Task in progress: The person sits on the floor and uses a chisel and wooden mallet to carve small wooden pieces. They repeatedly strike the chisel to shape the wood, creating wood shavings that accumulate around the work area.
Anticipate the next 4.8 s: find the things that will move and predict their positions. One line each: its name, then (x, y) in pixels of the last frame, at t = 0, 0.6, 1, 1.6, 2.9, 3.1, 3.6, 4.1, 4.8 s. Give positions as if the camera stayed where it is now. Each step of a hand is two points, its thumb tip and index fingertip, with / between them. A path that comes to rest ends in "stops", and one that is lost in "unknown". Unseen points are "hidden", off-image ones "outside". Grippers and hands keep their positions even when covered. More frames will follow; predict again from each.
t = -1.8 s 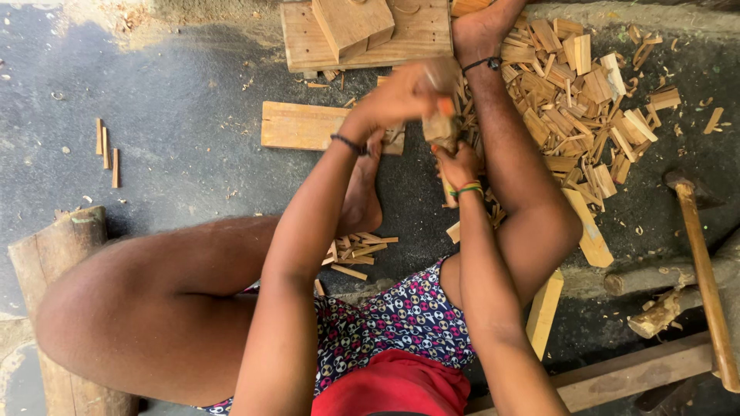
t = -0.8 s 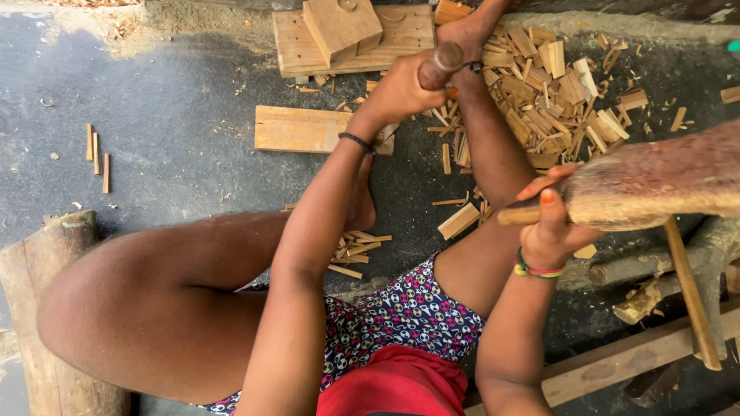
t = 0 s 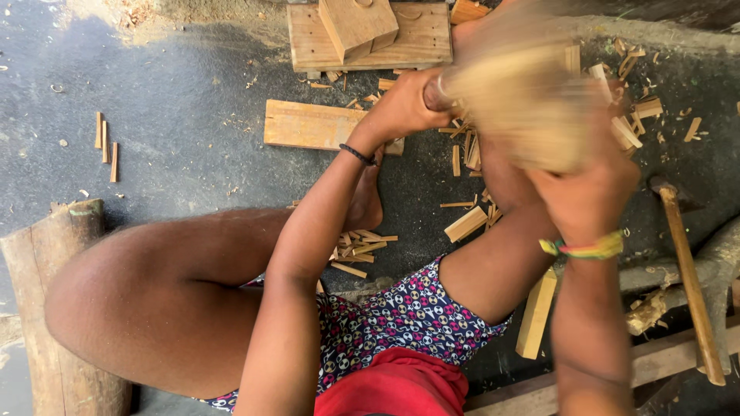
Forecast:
wooden-handled chisel: (437, 95) (431, 107) (428, 115) (448, 125) (426, 94) (434, 101) (425, 98) (425, 96) (422, 101)
wooden mallet: (530, 98) (485, 121) (630, 109) (608, 131) (638, 129) (663, 157) (565, 97) (536, 102) (532, 105)
left hand: (454, 117)/(458, 81) (445, 131)/(445, 105) (442, 138)/(442, 111) (456, 147)/(458, 126) (443, 114)/(440, 95) (449, 121)/(445, 101) (443, 120)/(440, 90) (438, 120)/(439, 87) (431, 127)/(435, 95)
right hand: (532, 150)/(602, 99) (513, 163)/(560, 103) (556, 170)/(637, 129) (546, 182)/(624, 144) (554, 168)/(620, 146) (590, 166)/(670, 140) (539, 156)/(623, 101) (521, 163)/(596, 104) (510, 156)/(585, 107)

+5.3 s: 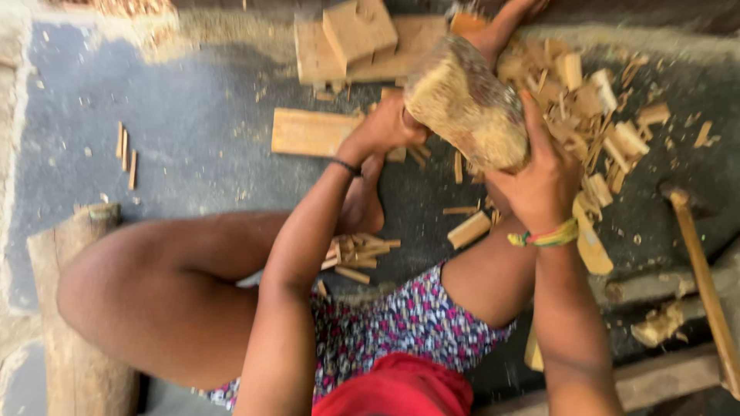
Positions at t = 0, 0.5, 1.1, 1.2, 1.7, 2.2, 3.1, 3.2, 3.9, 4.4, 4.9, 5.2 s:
wooden-handled chisel: (412, 118) (415, 121) (409, 115) (408, 114) (404, 109) (421, 99) (426, 100) (419, 96) (415, 103) (398, 115) (409, 93) (389, 75)
wooden mallet: (471, 107) (467, 97) (435, 110) (442, 107) (456, 105) (515, 98) (532, 93) (545, 91) (527, 81) (453, 105) (447, 127) (444, 134)
left hand: (425, 135)/(428, 106) (425, 138)/(431, 105) (422, 135)/(423, 112) (417, 131)/(420, 103) (419, 124)/(419, 98) (439, 115)/(430, 97) (438, 119)/(438, 98) (436, 116)/(433, 96) (427, 125)/(426, 97) (407, 134)/(405, 112) (437, 114)/(427, 100) (426, 84)/(409, 75)
right hand: (484, 156)/(529, 88) (483, 151)/(524, 75) (469, 157)/(499, 79) (472, 157)/(494, 77) (472, 158)/(503, 90) (500, 151)/(545, 102) (506, 150)/(562, 99) (511, 150)/(577, 95) (513, 125)/(589, 65) (465, 157)/(505, 95) (439, 166)/(459, 143) (440, 166)/(467, 138)

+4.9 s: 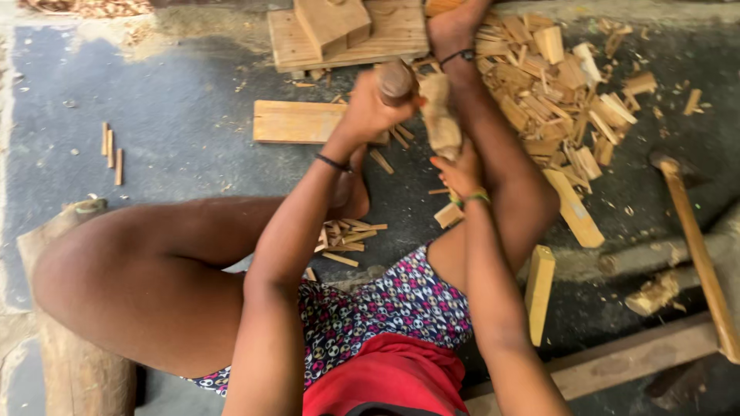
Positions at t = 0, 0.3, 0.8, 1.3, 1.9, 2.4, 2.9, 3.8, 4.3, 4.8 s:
wooden-handled chisel: (394, 84) (370, 66) (335, 79) (241, 48) (267, 44) (272, 47) (277, 39) (307, 85) (317, 71) (347, 87)
short narrow wood strip: (382, 162) (382, 162) (382, 162) (382, 162) (382, 162) (386, 157) (386, 164) (385, 129) (365, 121) hidden
left hand: (424, 104)/(414, 91) (408, 73)/(389, 65) (369, 76)/(349, 74) (271, 30)/(259, 36) (299, 33)/(289, 42) (305, 37)/(294, 43) (310, 32)/(300, 38) (365, 77)/(340, 68) (361, 64)/(340, 56) (378, 87)/(359, 73)
right hand: (436, 159)/(455, 135) (438, 160)/(465, 130) (445, 148)/(469, 125) (413, 145)/(423, 129) (415, 156)/(414, 160) (386, 158)/(395, 146) (387, 170)/(382, 161) (389, 137)/(384, 130) (368, 126)/(369, 124) (367, 128)/(367, 129)

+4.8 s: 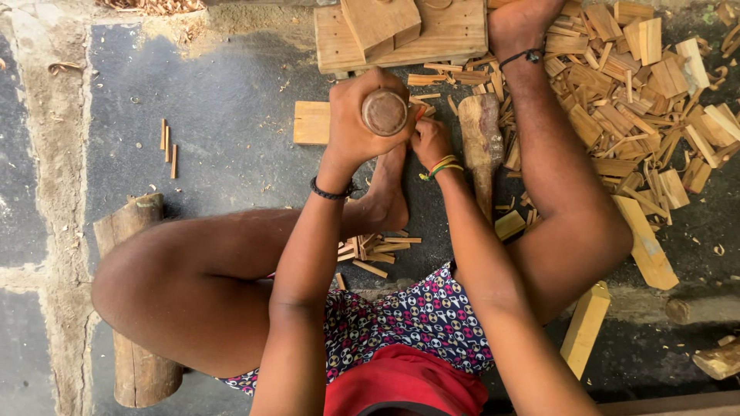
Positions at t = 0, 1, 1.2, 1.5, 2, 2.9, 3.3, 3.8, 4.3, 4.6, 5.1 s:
wooden-handled chisel: (385, 112) (438, 83) (434, 89) (431, 91) (427, 93) (441, 75) (453, 88) (442, 84) (436, 96) (418, 97) (378, 99)
wooden mallet: (481, 141) (486, 130) (483, 133) (486, 138) (486, 137) (516, 138) (733, 124) (583, 61) (513, 79) (446, 116) (493, 135)
left hand: (419, 111)/(398, 97) (465, 91)/(450, 78) (459, 96)/(445, 83) (455, 99)/(441, 84) (451, 99)/(436, 86) (463, 91)/(450, 69) (462, 105)/(455, 80) (456, 105)/(447, 75) (449, 114)/(439, 79) (437, 116)/(433, 86) (413, 102)/(396, 97)
right hand: (412, 128)/(413, 128) (472, 145)/(513, 132) (463, 160)/(511, 141) (465, 173)/(514, 145) (467, 177)/(516, 144) (484, 163)/(503, 152) (648, 125)/(732, 89) (543, 145)/(652, 54) (513, 149)/(571, 75) (482, 177)/(495, 93) (482, 176)/(516, 139)

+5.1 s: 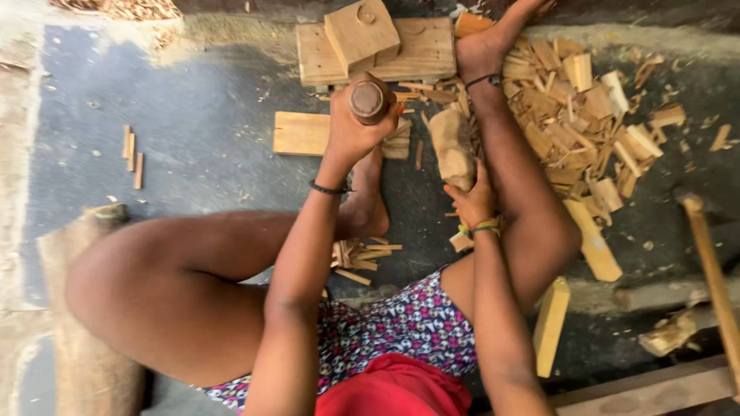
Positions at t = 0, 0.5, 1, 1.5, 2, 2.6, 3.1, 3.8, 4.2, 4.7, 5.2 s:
wooden-handled chisel: (368, 102) (404, 133) (343, 138) (252, 105) (272, 90) (297, 95) (281, 96) (308, 108) (304, 107) (272, 94) (302, 115)
wooden mallet: (453, 150) (453, 139) (445, 132) stops
thin wooden stick: hidden hidden (402, 166) (372, 220) hidden hidden hidden hidden hidden hidden hidden
thin wooden stick: (399, 131) (399, 131) (399, 131) (399, 131) (384, 128) (357, 227) hidden hidden hidden hidden hidden
left hand: (399, 106)/(384, 101) (440, 143)/(424, 129) (388, 137)/(370, 129) (293, 91)/(276, 92) (304, 80)/(287, 83) (332, 90)/(314, 89) (317, 90)/(301, 91) (339, 105)/(323, 103) (335, 102)/(318, 102) (306, 87)/(289, 86) (337, 108)/(319, 99)
right hand: (446, 185)/(474, 153) (450, 162)/(458, 153) (405, 168)/(412, 152) (383, 207)/(386, 192) (400, 129)/(397, 120) (378, 196)/(380, 181) (404, 161)/(406, 158) (377, 190)/(392, 146) (388, 172)/(387, 140) (411, 159)/(432, 125) (484, 17)/(508, 9)

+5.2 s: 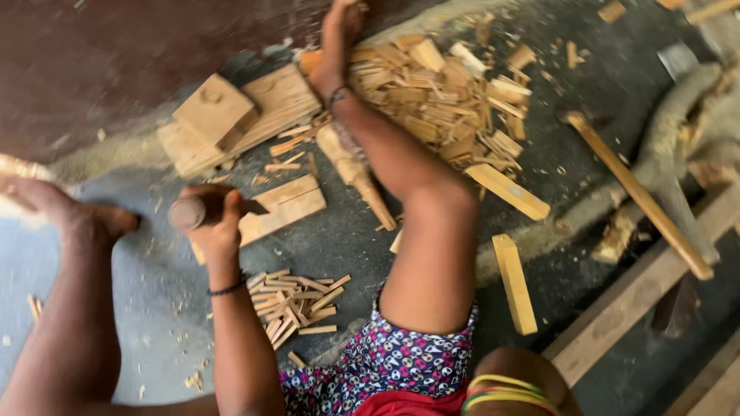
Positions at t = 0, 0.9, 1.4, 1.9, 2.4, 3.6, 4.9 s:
wooden-handled chisel: (208, 210) (198, 194) (218, 186) (231, 204) (196, 275) (222, 264) (273, 223)
small flat wood slab: hidden (438, 40) (438, 40) (457, 57) (468, 98) (308, 198) hidden
left hand: (238, 189)/(217, 188) (222, 179)/(204, 179) (244, 175)/(230, 172) (258, 188)/(240, 185) (243, 237)/(218, 238) (262, 234)/(240, 235) (300, 204)/(275, 201)
right hand: (336, 46)/(356, 27) (388, 53)/(392, 27) (424, 75)/(429, 58) (463, 57)/(465, 55) (484, 102)/(482, 86) (314, 197)/(311, 189) (302, 200)/(303, 206)

